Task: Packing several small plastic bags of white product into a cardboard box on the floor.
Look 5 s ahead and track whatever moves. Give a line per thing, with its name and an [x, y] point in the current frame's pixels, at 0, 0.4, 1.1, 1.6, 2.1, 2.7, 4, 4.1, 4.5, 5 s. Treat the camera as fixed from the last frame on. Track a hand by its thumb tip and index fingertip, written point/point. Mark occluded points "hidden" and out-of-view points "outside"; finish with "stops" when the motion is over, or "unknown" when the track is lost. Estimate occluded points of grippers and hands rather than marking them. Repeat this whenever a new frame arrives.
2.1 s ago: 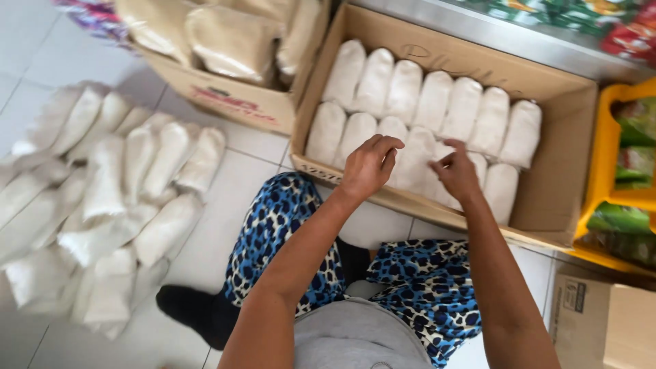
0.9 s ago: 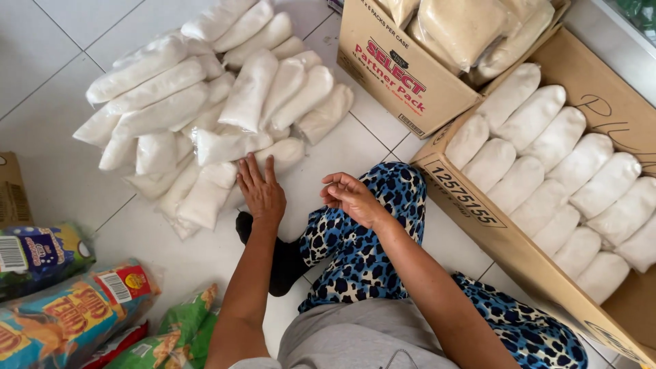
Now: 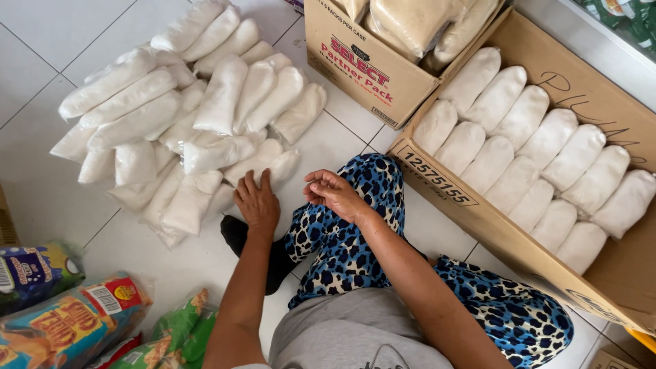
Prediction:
small plastic bag of white product: [275, 166] [279, 176] [287, 177] [328, 184] [335, 194] [368, 215] [442, 215] [450, 213] [544, 177] [528, 187]
left hand: [269, 194]/[263, 169] [285, 205]/[261, 184] [291, 188]/[282, 183] [329, 203]/[320, 188] [345, 198]/[337, 194] [385, 226]/[376, 209] [466, 258]/[461, 205] [477, 256]/[477, 201] [560, 221]/[577, 163] [548, 204]/[550, 169]
right hand: [313, 184]/[305, 180] [315, 184]/[308, 182] [323, 183]/[317, 177] [340, 188]/[332, 177] [350, 203]/[340, 188] [394, 203]/[389, 188] [471, 256]/[462, 233] [481, 257]/[472, 231] [575, 226]/[576, 203] [561, 208]/[554, 201]

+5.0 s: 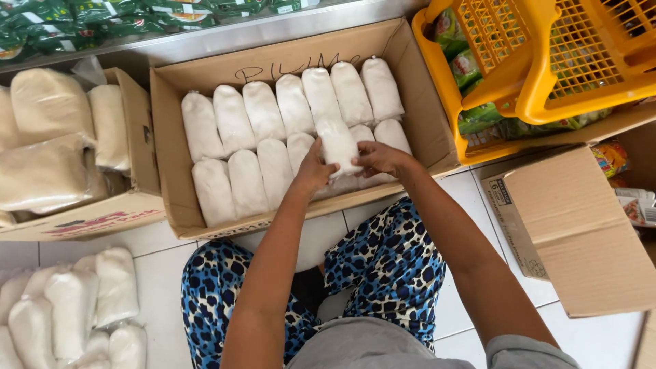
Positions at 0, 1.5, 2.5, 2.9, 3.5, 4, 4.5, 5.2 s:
small plastic bag of white product: [94, 354] [94, 354] [94, 354] [94, 354] [94, 354] [94, 354] outside [186, 342]
left hand: [339, 166]/[319, 137] [342, 181]/[345, 171] [334, 156]/[338, 147] [275, 221]/[280, 213] outside/[105, 363] outside outside outside
right hand: [350, 159]/[347, 152] [357, 172]/[355, 167] [351, 171]/[361, 166] [353, 147]/[355, 140] [185, 346]/[182, 343] outside outside outside

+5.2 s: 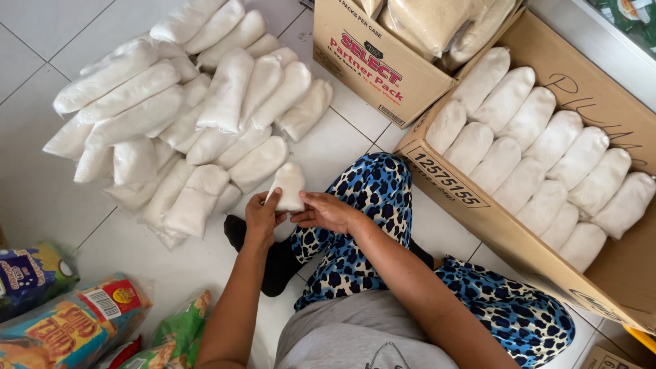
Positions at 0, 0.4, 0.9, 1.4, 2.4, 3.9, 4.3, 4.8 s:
small plastic bag of white product: [288, 188] [288, 191] [296, 187] [340, 196] [416, 253] [446, 242] [474, 245] [578, 219]
left hand: [277, 188]/[276, 195] [285, 197]/[277, 201] [302, 208]/[304, 200] [349, 228]/[348, 215] [440, 265]/[436, 255] [491, 245]/[481, 236] [492, 286]/[499, 249] [585, 256]/[594, 216]
right hand: [302, 190]/[291, 202] [301, 201]/[299, 199] [319, 220]/[313, 198] [360, 219]/[351, 200] [476, 240]/[463, 231] [480, 279]/[475, 258] [511, 284]/[506, 260] [605, 269]/[616, 240]

